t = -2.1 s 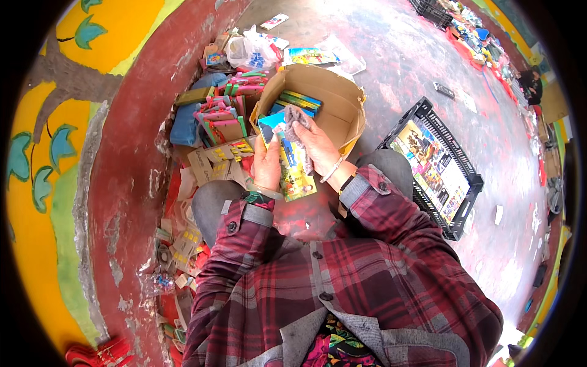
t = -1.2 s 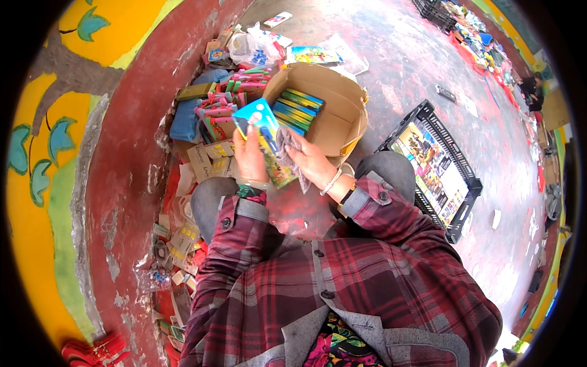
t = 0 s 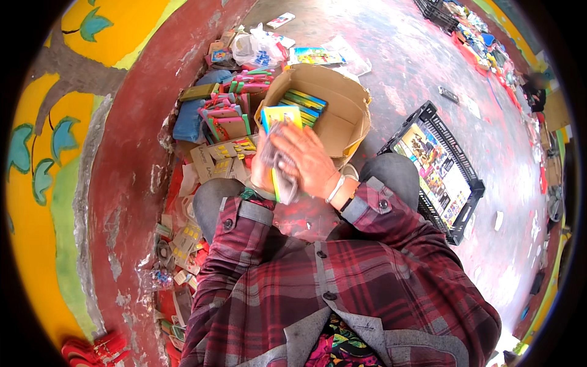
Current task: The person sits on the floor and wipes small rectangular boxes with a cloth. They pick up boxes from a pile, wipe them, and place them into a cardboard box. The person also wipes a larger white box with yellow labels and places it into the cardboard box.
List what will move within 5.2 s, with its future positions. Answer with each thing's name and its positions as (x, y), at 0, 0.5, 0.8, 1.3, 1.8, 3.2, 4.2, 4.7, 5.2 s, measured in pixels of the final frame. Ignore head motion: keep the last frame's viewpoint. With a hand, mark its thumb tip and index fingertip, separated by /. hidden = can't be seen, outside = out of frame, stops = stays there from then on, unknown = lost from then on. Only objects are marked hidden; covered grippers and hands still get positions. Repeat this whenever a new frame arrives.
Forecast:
gray-purple cloth: (280, 165) (346, 111) (314, 143) (339, 112) (287, 145) (274, 169) (285, 163) (289, 165) (318, 132)
small blue, yellow and green box: (281, 147) (300, 165) (294, 173) (280, 152) (277, 151) (269, 154) (293, 157) (301, 168) (288, 154)
left hand: (259, 133)/(285, 122) (290, 154)/(305, 141) (302, 167)/(308, 147) (251, 130)/(285, 121) (260, 133)/(271, 129) (251, 136)/(277, 133) (269, 134)/(283, 131) (274, 134)/(292, 132) (259, 132)/(281, 125)
right hand: (283, 165)/(276, 137) (353, 98)/(341, 96) (310, 128)/(303, 127) (355, 98)/(344, 95) (287, 145)/(284, 120) (279, 182)/(263, 169) (286, 159)/(278, 136) (292, 153)/(285, 128) (324, 119)/(315, 119)

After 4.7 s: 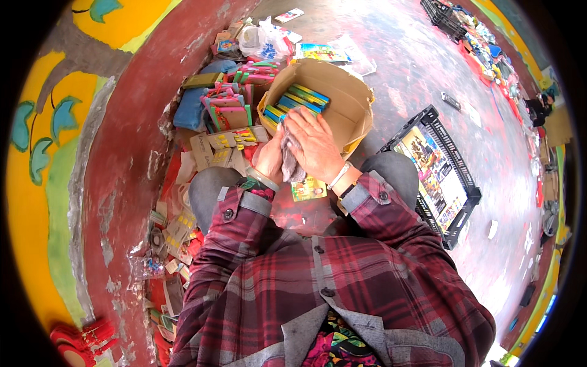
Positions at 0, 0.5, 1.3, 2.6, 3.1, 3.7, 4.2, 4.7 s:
gray-purple cloth: (291, 156) (321, 126) (225, 117) (220, 125) (232, 111) (329, 116) (325, 116) (323, 120)
small blue, yellow and green box: (302, 161) (290, 145) (293, 84) (292, 117) hidden hidden hidden hidden
left hand: (277, 124)/(295, 124) (262, 121)/(285, 116) (189, 123)/(208, 115) (184, 135)/(196, 126) (231, 121)/(243, 104) (227, 234)/(222, 232) (244, 213)/(229, 220) (231, 214)/(227, 215)
right hand: (294, 145)/(288, 118) (328, 113)/(318, 113) (310, 94)/(312, 91) (301, 119)/(298, 113) (251, 98)/(240, 108) (338, 101)/(329, 103) (337, 101)/(330, 104) (332, 102)/(324, 103)

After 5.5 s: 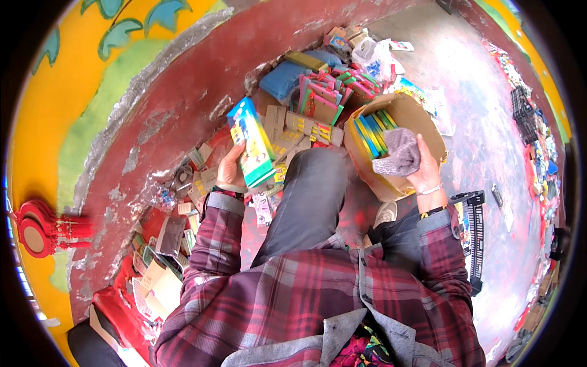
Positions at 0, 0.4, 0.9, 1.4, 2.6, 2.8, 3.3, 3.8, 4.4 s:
gray-purple cloth: (398, 152) (410, 154) (397, 172) (411, 178) (413, 188) (411, 187) (412, 192) (409, 190) (431, 145)
small blue, yellow and green box: (251, 142) (353, 116) (393, 132) (383, 143) (380, 171) (379, 171) (377, 169) (378, 171) (369, 156)
left hand: (243, 144)/(255, 138) (345, 111)/(359, 113) (357, 116)/(362, 127) (383, 137)/(379, 109) (377, 169)/(393, 141) (378, 167)/(392, 139) (378, 163)/(390, 137) (380, 161)/(387, 133) (368, 130)/(374, 128)
right hand: (420, 135)/(407, 131) (416, 146)/(415, 126) (399, 143)/(396, 136) (412, 144)/(405, 137) (409, 157)/(404, 153) (408, 156)/(406, 161) (408, 161)/(405, 152) (403, 160)/(400, 143) (450, 136)/(441, 129)

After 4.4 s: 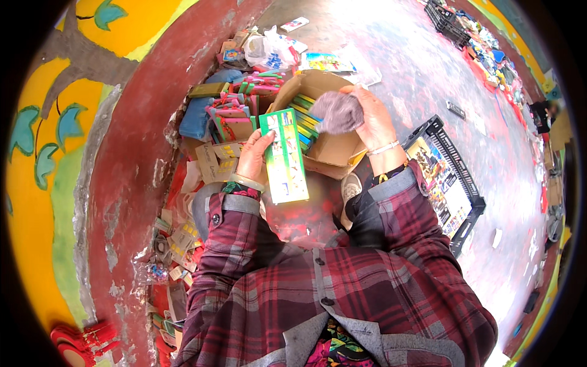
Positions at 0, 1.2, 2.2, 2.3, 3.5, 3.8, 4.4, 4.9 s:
gray-purple cloth: (338, 112) (268, 152) (292, 162) (292, 161) (318, 126) (264, 153) (287, 120) (267, 142)
small blue, yellow and green box: (283, 156) (273, 153) (264, 146) (265, 145) (252, 144) (275, 154) (290, 167) (278, 154)
left hand: (269, 133)/(276, 127) (242, 128)/(274, 122) (231, 128)/(252, 118) (236, 128)/(248, 118) (227, 126)/(234, 116) (259, 135)/(274, 124) (281, 139)/(298, 139) (254, 141)/(274, 130)
right hand: (353, 91)/(341, 89) (277, 177)/(268, 150) (291, 147)/(287, 142) (290, 148)/(288, 141) (321, 118)/(312, 105) (275, 171)/(265, 151) (292, 130)/(290, 115) (275, 166)/(266, 145)

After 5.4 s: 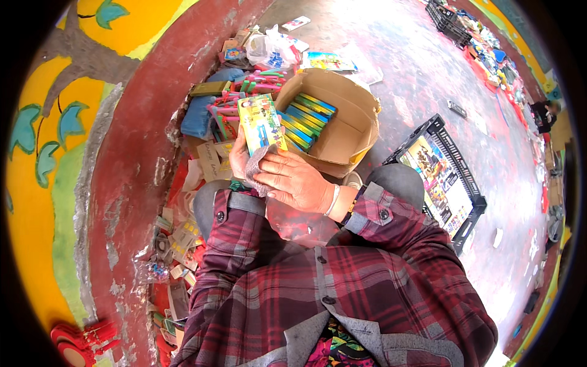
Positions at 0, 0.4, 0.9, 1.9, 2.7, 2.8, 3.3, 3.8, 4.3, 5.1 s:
gray-purple cloth: (260, 167) (283, 148) (292, 108) (291, 161) (311, 136) (312, 138) (332, 136) (280, 135) (277, 125) (269, 127)
small blue, yellow and green box: (264, 138) (283, 148) (288, 152) (275, 146) (297, 146) (297, 146) (275, 136) (280, 149) (263, 143) (284, 132)
left hand: (241, 126)/(266, 112) (260, 129)/(281, 121) (268, 132)/(285, 127) (259, 132)/(277, 128) (300, 149)/(293, 128) (300, 150)/(294, 128) (257, 128)/(261, 115) (254, 130)/(274, 118) (231, 133)/(248, 120) (285, 142)/(284, 124)
right hand: (272, 193)/(258, 174) (284, 145)/(277, 132) (301, 112)/(292, 102) (291, 142)/(286, 134) (304, 128)/(304, 117) (306, 127)/(306, 117) (330, 113)/(324, 111) (287, 136)/(276, 124) (291, 145)/(298, 144) (296, 144)/(285, 127)

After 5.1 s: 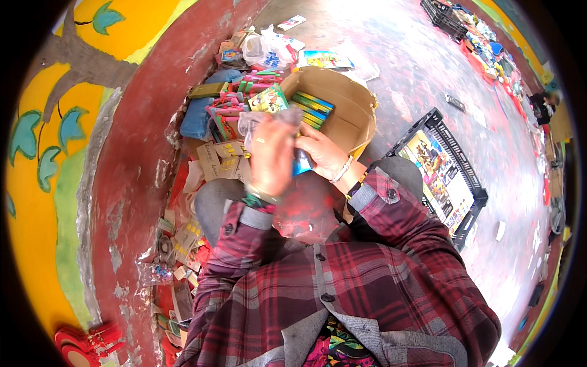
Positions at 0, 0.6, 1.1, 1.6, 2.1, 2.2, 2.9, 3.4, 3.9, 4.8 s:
gray-purple cloth: (266, 124) (267, 94) (288, 128) (246, 102) (301, 145) (284, 134) (297, 111) (305, 120) (242, 140) (244, 145)
small blue, yellow and green box: (281, 128) (291, 141) (297, 116) (280, 133) (305, 105) (290, 120) (304, 124) (313, 115) (329, 95) (297, 119)
left hand: (282, 138)/(280, 121) (279, 116)/(283, 92) (299, 149)/(301, 124) (235, 100)/(251, 89) (290, 130)/(296, 113) (277, 121)/(282, 103) (316, 133)/(318, 109) (313, 144)/(317, 122) (220, 142)/(225, 128) (224, 145)/(230, 133)
right hand: (293, 140)/(282, 124) (300, 135)/(287, 120) (311, 121)/(298, 107) (295, 137)/(283, 121) (318, 108)/(309, 95) (304, 120)/(293, 107) (316, 115)/(295, 122) (330, 101)/(306, 105) (332, 89)/(326, 87) (302, 119)/(298, 111)

